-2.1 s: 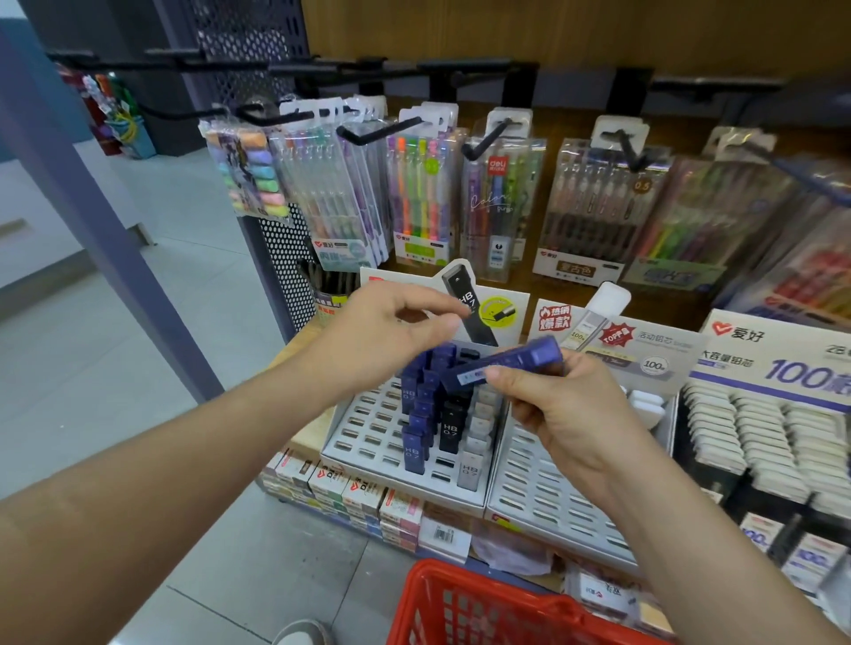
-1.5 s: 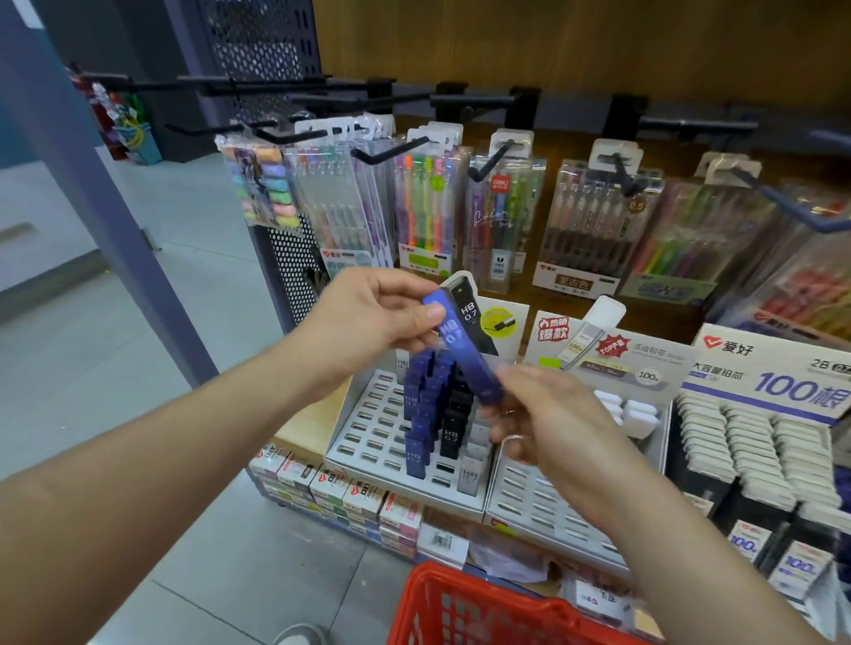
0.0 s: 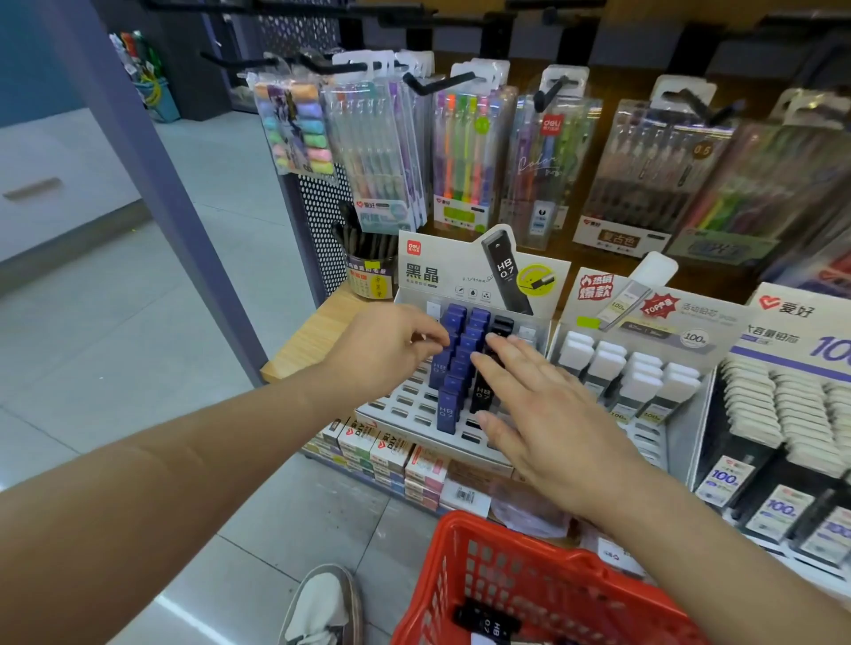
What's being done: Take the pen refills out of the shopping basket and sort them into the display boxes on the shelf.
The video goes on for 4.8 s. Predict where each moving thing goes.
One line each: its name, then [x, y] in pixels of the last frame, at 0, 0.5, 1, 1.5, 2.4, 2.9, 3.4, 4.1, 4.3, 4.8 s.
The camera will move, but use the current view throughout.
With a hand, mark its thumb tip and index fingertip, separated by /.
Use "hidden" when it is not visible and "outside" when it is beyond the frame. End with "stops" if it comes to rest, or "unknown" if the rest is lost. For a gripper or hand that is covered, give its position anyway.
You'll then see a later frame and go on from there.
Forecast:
wide white-capped refill case with 100 label: hidden hidden hidden hidden outside outside outside [833, 526] [833, 529] outside
left hand: [439, 343]/[449, 341] [630, 387]/[656, 394] outside outside outside outside outside/[846, 624] outside outside outside
right hand: [474, 401]/[471, 337] outside outside outside outside outside outside outside outside outside

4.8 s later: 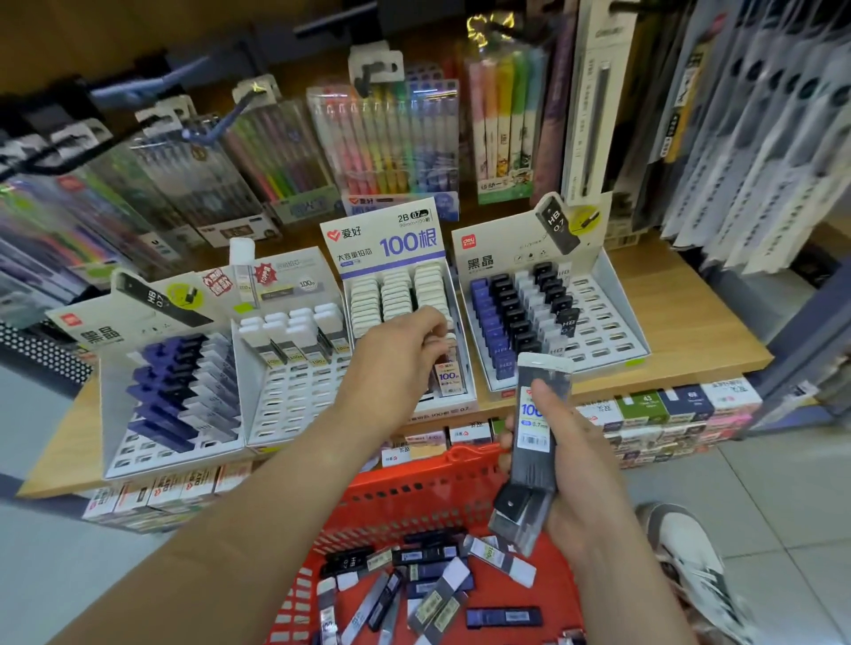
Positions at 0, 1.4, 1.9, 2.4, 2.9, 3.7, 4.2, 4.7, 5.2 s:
wide white-capped refill case with 100 label: [535, 423] [402, 374] [406, 373] [404, 361] stops
wide white-capped refill case with 100 label: hidden [526, 445] [516, 442] [485, 444] [403, 423] [371, 376] [376, 373] [369, 367] [369, 367]
slim white-capped refill case with yellow label: hidden hidden hidden hidden hidden [472, 498] [463, 488] [450, 472] [400, 475]
black HB lead refill case: [513, 497] [508, 513] [506, 518] [489, 527] [453, 530] [485, 451] [462, 446] [468, 426] [496, 443]
left hand: [447, 335]/[444, 331] [384, 354]/[385, 331] [390, 353]/[393, 330] [401, 350]/[397, 326] [359, 395]/[373, 376] [362, 353]/[363, 357] [369, 351]/[370, 330] [445, 463]/[424, 457] [359, 517]/[357, 480]
right hand: [524, 382]/[509, 397] [522, 407]/[497, 413] [509, 405]/[483, 417] [474, 419]/[462, 414] [447, 396]/[377, 435] [481, 421]/[475, 387] [469, 415]/[445, 401] [486, 394]/[462, 386] [507, 410]/[498, 415]

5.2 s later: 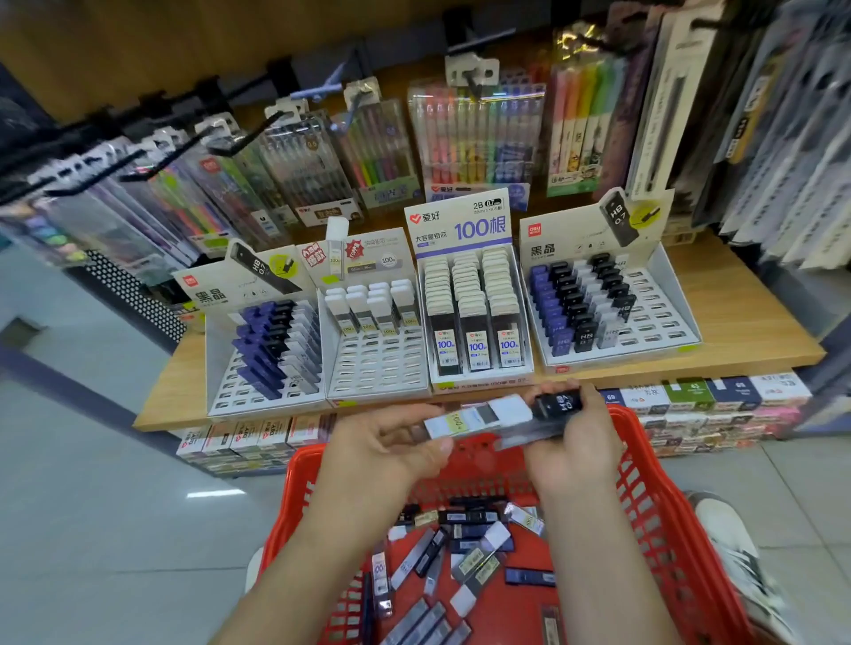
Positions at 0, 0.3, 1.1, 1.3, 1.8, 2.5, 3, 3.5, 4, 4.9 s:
slim white-capped refill case with yellow label: [476, 419] [427, 367] [384, 310] [390, 304] [402, 312] hidden hidden hidden [406, 314] [406, 314]
black HB lead refill case: [556, 404] [498, 398] [472, 345] [491, 350] [479, 358] [436, 343] [410, 319] [391, 328] [309, 357] [273, 367]
translucent gray HB lead refill case: hidden hidden hidden hidden hidden [462, 424] [464, 420] [415, 411] [377, 426] [391, 419]
translucent gray HB lead refill case: hidden hidden hidden hidden hidden [451, 422] [451, 413] [404, 402] [367, 423] [376, 407]
left hand: [449, 441]/[449, 412] [412, 412]/[401, 372] [357, 289]/[361, 278] [378, 283]/[382, 273] [391, 292]/[398, 283] [429, 309]/[440, 298] [381, 303]/[391, 290] [381, 355]/[373, 334] [301, 346]/[299, 328] [266, 345]/[276, 331]
right hand: [567, 378]/[560, 380] [471, 349]/[461, 357] [442, 328]/[440, 333] [467, 345]/[461, 332] [460, 348]/[445, 322] [431, 329]/[407, 341] [430, 342]/[422, 336] [392, 325]/[396, 328] [332, 368]/[328, 355] [367, 384]/[364, 338]

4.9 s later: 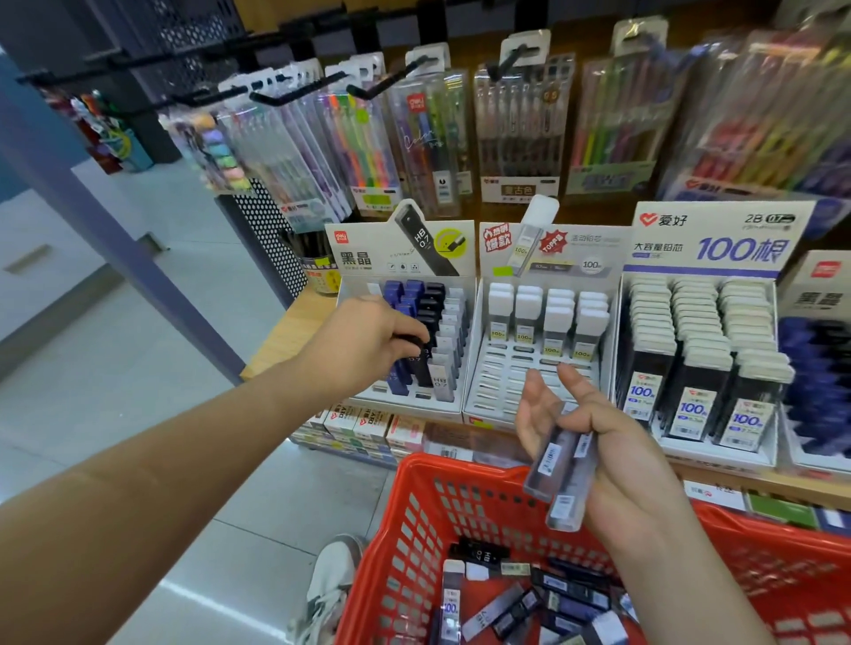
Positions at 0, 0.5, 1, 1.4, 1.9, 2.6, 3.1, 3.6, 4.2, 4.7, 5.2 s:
translucent gray HB lead refill case: [574, 479] [564, 470] [584, 454] [541, 357] [561, 419] [342, 318] [367, 302] [370, 307] [370, 301] stops
translucent gray HB lead refill case: [553, 456] [543, 452] [578, 425] [614, 503] [603, 528] [546, 502] [508, 417] [535, 425] [508, 390] [509, 339] [340, 248]
left hand: [423, 335]/[433, 320] [425, 344]/[434, 332] [581, 442]/[553, 426] [523, 378]/[523, 358] [531, 364]/[547, 349] [328, 285]/[339, 282] [349, 287]/[358, 285] [353, 295]/[373, 288] [464, 317]/[483, 304] [482, 367]/[485, 351] [330, 223]/[329, 215]
right hand: [546, 421]/[550, 359] [547, 410]/[553, 355] [589, 395]/[604, 347] [588, 361]/[557, 370] [557, 374]/[518, 391] [542, 466]/[569, 445] [500, 380]/[492, 341] [508, 352]/[480, 352] [490, 355]/[460, 362] [506, 330]/[507, 324] [459, 360]/[455, 317]

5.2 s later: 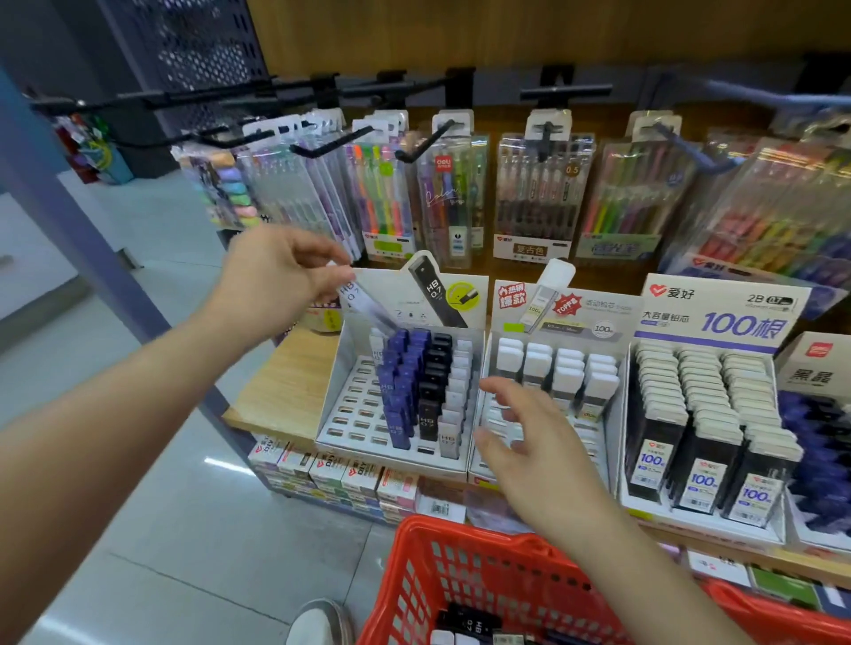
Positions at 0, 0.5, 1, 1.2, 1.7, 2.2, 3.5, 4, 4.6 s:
translucent gray HB lead refill case: [363, 301] [371, 357] stops
left hand: [351, 272]/[350, 264] [359, 343]/[368, 337] [368, 342]/[378, 340] [372, 306]/[385, 294] outside outside outside outside/[669, 636] outside
right hand: [476, 422]/[472, 375] [453, 438]/[443, 379] [456, 439]/[444, 378] [498, 454]/[479, 400] outside outside outside outside outside

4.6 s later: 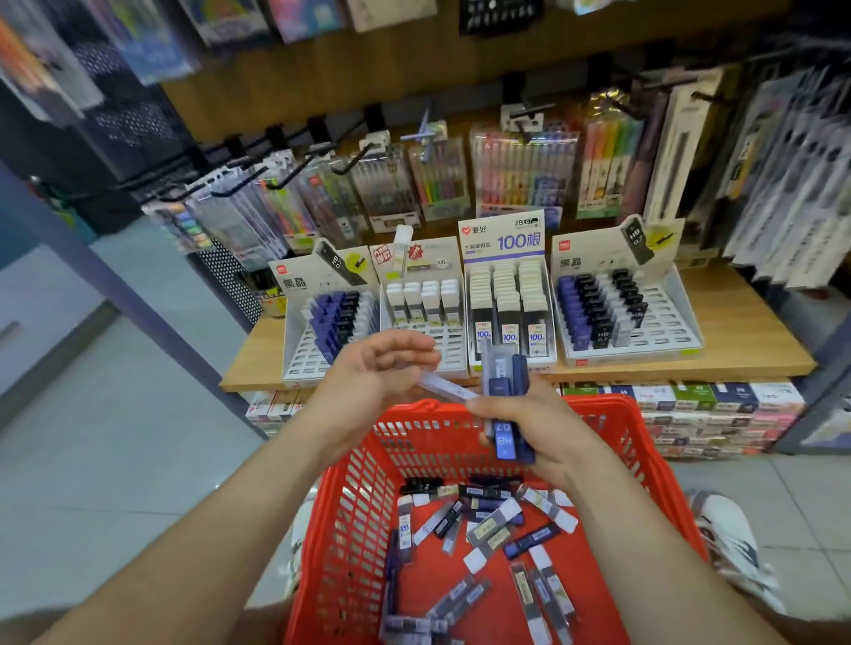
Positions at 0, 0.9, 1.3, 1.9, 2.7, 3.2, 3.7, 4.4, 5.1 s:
translucent gray HB lead refill case: [441, 386] [396, 348] [301, 287] [302, 326] stops
translucent gray HB lead refill case: [487, 379] [425, 365] [381, 339] [379, 348] [387, 341] [393, 323] [365, 324] [276, 310] [305, 335]
bunch of blue and gray refill cases: [509, 407] [442, 379] [386, 345] [385, 354] [393, 351] [400, 335] [406, 334] [411, 353] [407, 351]
left hand: [418, 376]/[433, 353] [397, 328]/[397, 320] [283, 276]/[286, 274] [291, 316]/[297, 318] [291, 309]/[301, 305] [389, 345]/[392, 318] [352, 322]/[362, 301] [256, 296]/[264, 291] [292, 326]/[308, 319]
right hand: [460, 408]/[473, 389] [405, 381]/[414, 372] [364, 332]/[373, 341] [363, 351]/[372, 360] [373, 340]/[381, 343] [382, 318]/[389, 323] [380, 336]/[395, 328] [399, 334]/[402, 341] [395, 339]/[391, 344]

